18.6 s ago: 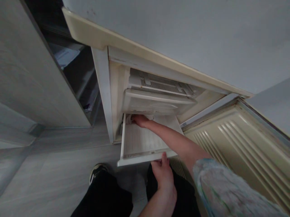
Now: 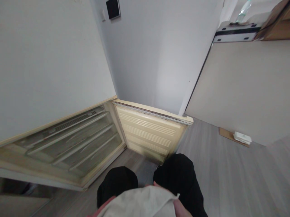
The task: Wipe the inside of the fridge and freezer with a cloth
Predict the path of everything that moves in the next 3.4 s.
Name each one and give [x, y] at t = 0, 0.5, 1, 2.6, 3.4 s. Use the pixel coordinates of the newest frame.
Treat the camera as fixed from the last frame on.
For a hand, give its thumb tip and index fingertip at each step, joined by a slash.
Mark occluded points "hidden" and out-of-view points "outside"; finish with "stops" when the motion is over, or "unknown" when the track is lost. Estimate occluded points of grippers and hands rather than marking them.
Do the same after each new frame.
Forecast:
white cloth: [138, 204] [131, 200] [104, 102] [162, 127] [152, 133]
cream ribbed freezer door: [150, 131] [150, 131] [148, 132] hidden [144, 131]
right hand: [153, 183]/[146, 193] [156, 176]/[146, 184] [169, 110]/[171, 117] unknown

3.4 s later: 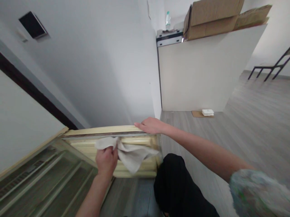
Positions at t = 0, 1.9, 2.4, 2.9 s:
white cloth: [127, 152] [97, 160] [148, 161] hidden
left hand: [115, 145]/[115, 151] [90, 150]/[95, 152] [152, 159]/[152, 155] unknown
right hand: [132, 124]/[144, 132] [130, 130]/[144, 134] stops

